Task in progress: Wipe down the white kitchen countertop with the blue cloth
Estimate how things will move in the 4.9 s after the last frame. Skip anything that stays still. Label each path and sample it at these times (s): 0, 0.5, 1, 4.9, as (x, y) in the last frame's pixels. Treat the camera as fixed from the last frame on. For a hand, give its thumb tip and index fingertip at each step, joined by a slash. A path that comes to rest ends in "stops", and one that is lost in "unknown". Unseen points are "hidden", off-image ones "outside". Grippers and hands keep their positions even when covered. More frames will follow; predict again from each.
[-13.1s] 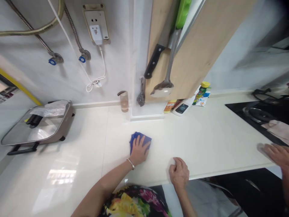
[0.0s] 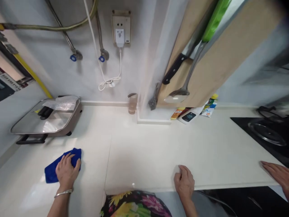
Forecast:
blue cloth: (63, 165) (85, 156) (137, 150) (196, 146)
left hand: (77, 159)/(74, 155) (100, 153)/(95, 149) (146, 159)/(146, 151) unknown
right hand: (180, 175)/(180, 168) (180, 173)/(179, 167) (181, 173)/(180, 166) (192, 146)/(191, 139)

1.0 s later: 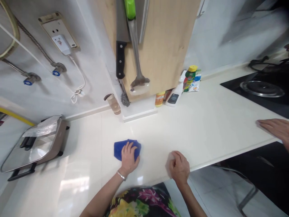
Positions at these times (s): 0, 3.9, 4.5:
blue cloth: (127, 150) (186, 127) (191, 142)
right hand: (174, 160)/(172, 153) (181, 128)/(180, 121) (187, 144)/(184, 135)

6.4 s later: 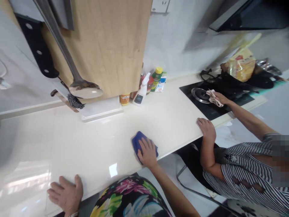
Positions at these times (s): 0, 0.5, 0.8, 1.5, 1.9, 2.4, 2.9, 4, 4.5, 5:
blue cloth: (144, 146) (174, 139) (174, 142) (119, 164) (84, 179) (43, 202) (87, 165) (103, 134) (73, 137) (69, 126)
left hand: (78, 176)/(61, 176) (77, 177)/(60, 177) (60, 192)/(57, 185) (15, 212)/(20, 207) (13, 215)/(22, 207) outside/(20, 209) outside outside outside outside
right hand: (140, 150)/(139, 141) (171, 140)/(173, 133) (169, 141)/(173, 134) (116, 176)/(113, 162) (81, 196)/(74, 182) outside/(27, 213) (88, 174)/(80, 167) (98, 137)/(98, 128) (70, 143)/(66, 137) (65, 131)/(60, 126)

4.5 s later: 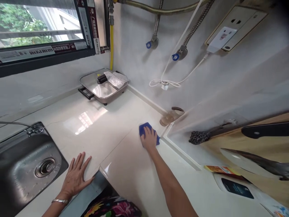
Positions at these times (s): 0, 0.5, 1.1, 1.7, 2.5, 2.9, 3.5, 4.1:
blue cloth: (149, 134) (151, 123) (128, 143) (130, 185) (115, 159) (101, 140) (73, 131) (72, 153)
right hand: (144, 135)/(145, 128) (147, 123)/(147, 117) (122, 147)/(122, 137) (125, 195)/(121, 181) (111, 162)/(111, 151) (96, 140)/(99, 132) (66, 134)/(66, 126) (71, 161)/(60, 159)

